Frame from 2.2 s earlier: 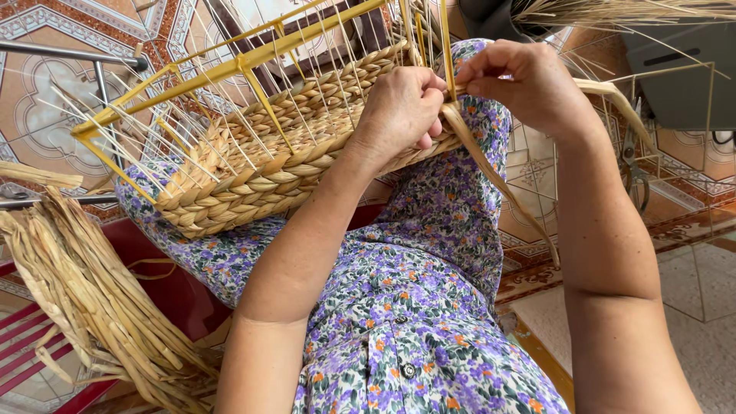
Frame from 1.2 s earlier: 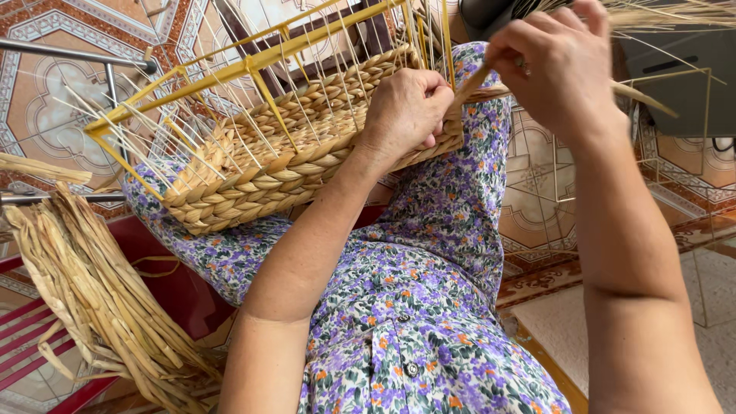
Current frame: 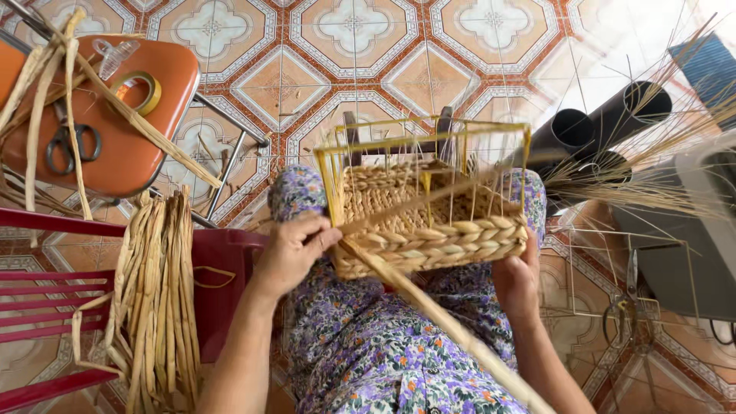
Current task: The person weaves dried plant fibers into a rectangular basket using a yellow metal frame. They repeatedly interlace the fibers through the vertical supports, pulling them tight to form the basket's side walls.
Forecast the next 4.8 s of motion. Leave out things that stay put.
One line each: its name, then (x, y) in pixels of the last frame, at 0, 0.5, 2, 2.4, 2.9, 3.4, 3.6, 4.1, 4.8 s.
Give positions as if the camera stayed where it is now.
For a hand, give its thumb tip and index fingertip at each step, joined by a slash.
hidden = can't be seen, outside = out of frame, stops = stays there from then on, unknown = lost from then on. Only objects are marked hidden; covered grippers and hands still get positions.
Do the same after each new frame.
woven basket with yellow metal frame: (425, 201) (422, 360) outside outside outside outside outside outside outside
shorter dried fiber strand: (443, 192) (433, 372) outside outside outside outside outside outside outside
long pale dried fiber strand: (446, 322) outside outside outside outside outside outside outside outside
left hand: (353, 242)/(342, 251) (384, 393)/(386, 385) outside outside outside outside outside outside outside
right hand: (513, 266)/(519, 221) (473, 397)/(482, 378) outside outside outside outside outside outside outside

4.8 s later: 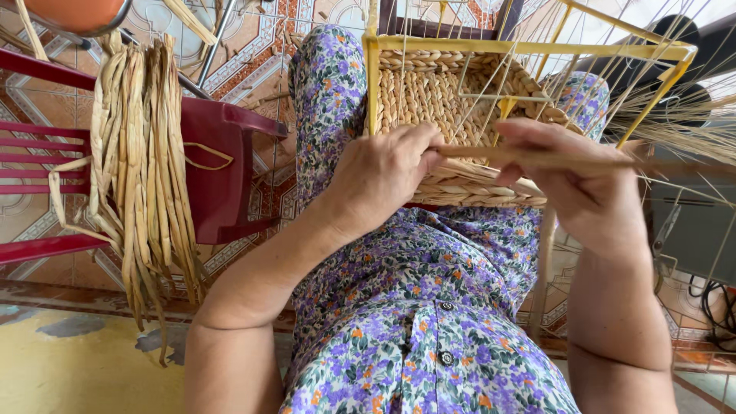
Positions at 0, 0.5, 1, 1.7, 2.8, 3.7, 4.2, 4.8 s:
woven basket with yellow metal frame: (477, 121) (482, 122) (481, 128) (482, 125) (483, 131) (495, 133) (495, 125) (500, 135)
shorter dried fiber strand: (546, 159) (467, 149) (495, 236) (518, 184) (522, 242) (561, 145) (509, 98) (498, 126)
long pale dried fiber strand: (546, 236) (517, 283) (497, 178) (729, 249) (608, 284) (554, 262) (567, 301) (561, 279)
left hand: (441, 157)/(431, 148) (435, 151)/(432, 153) (441, 161)/(448, 162) (468, 176)/(470, 157) (489, 169)/(490, 168) (498, 205)/(490, 182) (484, 177)/(482, 152) (493, 159)/(494, 149)
right hand: (524, 163)/(505, 141) (440, 175)/(441, 169) (514, 186)/(531, 182) (566, 199)/(572, 179) (542, 204)/(561, 191) (540, 163)/(548, 164) (521, 163)/(514, 150) (527, 145)/(522, 130)

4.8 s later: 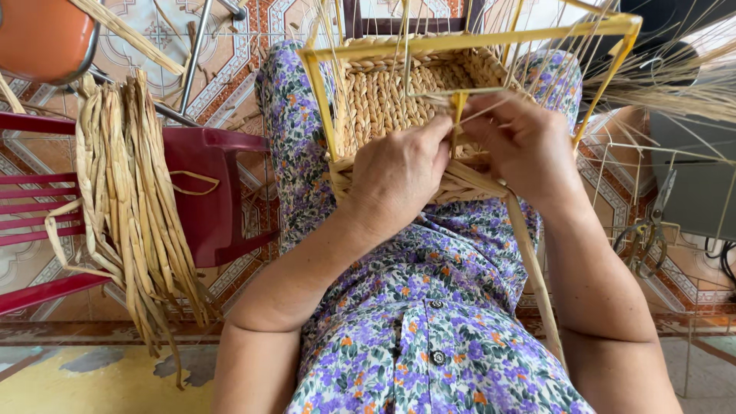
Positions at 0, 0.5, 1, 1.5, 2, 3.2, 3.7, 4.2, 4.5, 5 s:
woven basket with yellow metal frame: (446, 115) (451, 113) (447, 124) (442, 153) (425, 155) (501, 203) (521, 207) (526, 212) (528, 209) (540, 228)
shorter dried fiber strand: (443, 106) (507, 159) (555, 168) (519, 210) (489, 244) (543, 284) (566, 279) (595, 246) (573, 220) (611, 257)
long pale dried fiber strand: (529, 255) (529, 250) (533, 298) (587, 207) (621, 202) (632, 276) (725, 260) (728, 265) (714, 254) (633, 304)
left hand: (444, 141)/(444, 130) (455, 138)/(438, 134) (442, 198)/(476, 173) (467, 197)/(469, 195) (474, 195)/(464, 183) (532, 243)/(542, 235) (547, 246)/(563, 233) (568, 254)/(561, 241) (559, 239)/(559, 226) (586, 259)/(603, 256)
right hand: (475, 121)/(467, 107) (565, 156)/(569, 166) (503, 272)/(504, 243) (498, 181)/(489, 162) (492, 247)/(509, 223) (542, 249)/(558, 246) (609, 249)/(630, 241) (614, 261)/(618, 236) (586, 239)/(586, 235) (621, 262)/(643, 257)

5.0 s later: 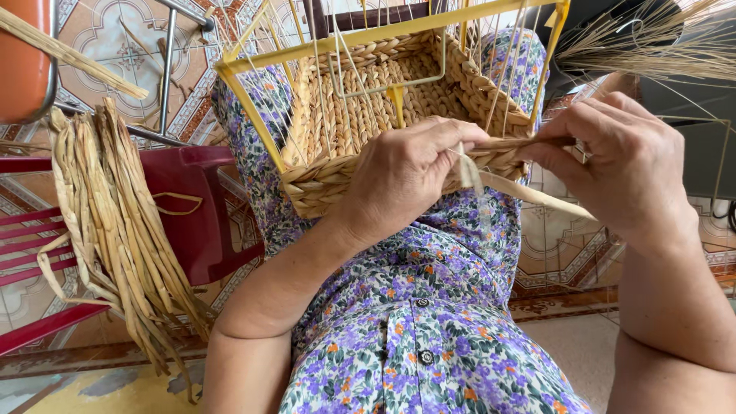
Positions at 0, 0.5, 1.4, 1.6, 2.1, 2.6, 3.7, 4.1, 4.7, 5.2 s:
woven basket with yellow metal frame: (400, 115) (398, 116) (408, 122) (404, 124) (412, 126) (412, 125) (415, 129) (425, 148) (442, 123) (440, 138)
shorter dried fiber strand: (512, 144) (511, 142) (519, 177) (520, 185) (534, 189) (555, 155) (528, 157) (539, 176) (537, 146) (519, 169)
long pale dried fiber strand: (550, 202) (526, 192) (573, 72) (666, 129) (564, 154) (552, 163) (554, 194) (554, 194) (550, 173) (521, 193)
left hand: (468, 148)/(486, 136) (462, 165)/(445, 131) (487, 148)/(481, 141) (492, 141)/(487, 144) (504, 155)/(507, 139) (535, 166)/(532, 157) (490, 148)/(496, 119) (141, 214)/(139, 204) (143, 210)/(124, 220) (153, 213)/(138, 216)
right hand: (524, 147)/(548, 133) (510, 190)/(533, 171) (517, 146)/(522, 141) (530, 150)/(535, 152) (584, 159)/(600, 149) (599, 173)/(596, 141) (551, 148)/(567, 155) (583, 178)/(580, 172) (563, 171)/(546, 161) (526, 174)/(520, 163)

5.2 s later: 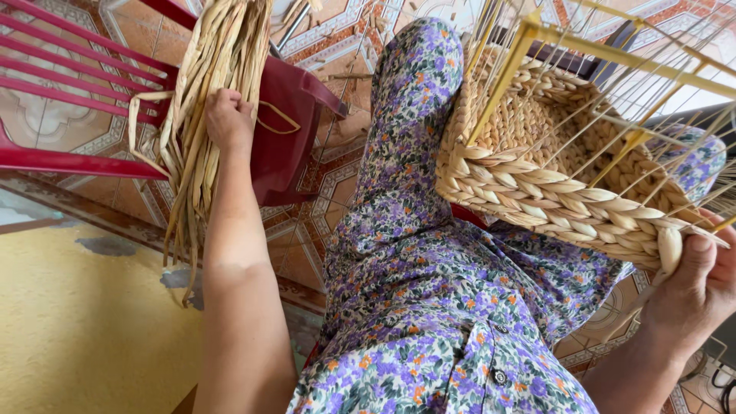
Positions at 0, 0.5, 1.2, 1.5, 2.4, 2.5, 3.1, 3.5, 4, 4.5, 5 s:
woven basket with yellow metal frame: (575, 161) (572, 148) (544, 121) (544, 121) (542, 111) (539, 111) (530, 110) (534, 107) (532, 110) (529, 113) (511, 109)
shorter dried fiber strand: (696, 230) (709, 209) (709, 209) (709, 209) (730, 180) (724, 177) hidden hidden hidden hidden hidden
long pale dried fiber strand: (667, 259) (676, 281) (676, 281) (676, 281) (711, 254) (705, 248) (682, 269) (719, 214) (686, 203) outside (728, 78)
long yellowish dried fiber strand: hidden hidden (578, 233) outside outside outside outside outside outside outside outside
left hand: (250, 82)/(236, 77) (212, 59)/(205, 55) (497, 234)/(506, 211) (623, 289)/(649, 261) (723, 189)/outside (717, 189)/(731, 177) (713, 169)/(727, 151) outside (728, 200)/outside outside/(724, 187) (710, 180)/(713, 163)
right hand: (704, 240)/(692, 226) (727, 258)/(725, 237) outside/(731, 230) outside outside outside outside outside (735, 197)/outside outside outside

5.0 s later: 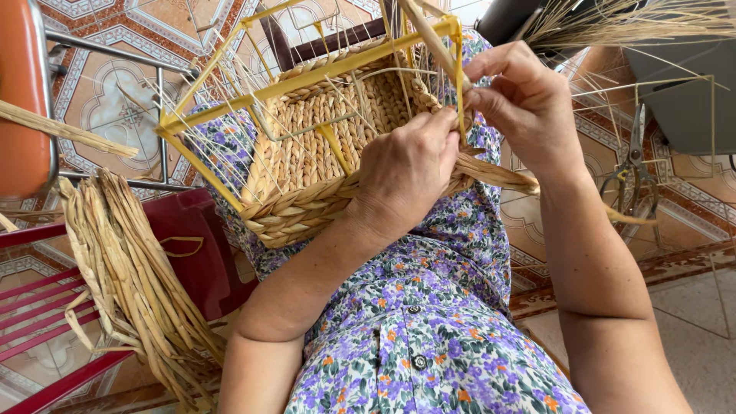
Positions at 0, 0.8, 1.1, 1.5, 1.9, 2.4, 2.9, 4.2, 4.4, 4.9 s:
woven basket with yellow metal frame: (339, 140) (348, 140) (342, 140) (345, 140) (340, 134) (341, 136) (346, 140) (357, 135) (349, 143) (351, 135)
long pale dried fiber strand: (431, 40) (560, 165) (398, 97) (360, 102) (384, 165) (384, 145) (483, 202) (489, 86) (392, 91) (483, 69)
long yellowish dried fiber strand: (517, 182) (503, 186) (482, 179) (469, 141) (463, 109) (468, 85) (424, 89) (236, 219) (252, 231) hidden
left hand: (457, 138)/(452, 123) (494, 168)/(494, 119) (465, 145)/(466, 137) (459, 136)/(464, 131) (440, 127)/(447, 119) (444, 124)/(442, 116) (428, 131)/(405, 126) (390, 169)/(373, 150) (407, 205)/(395, 205) (438, 135)/(432, 118)
right hand: (477, 92)/(475, 78) (613, 141)/(567, 155) (473, 196)/(492, 144) (480, 137)/(472, 131) (476, 125)/(486, 115) (468, 138)/(478, 96) (462, 151)/(474, 116) (454, 140)/(447, 116) (441, 142)/(443, 120) (450, 123)/(451, 122)

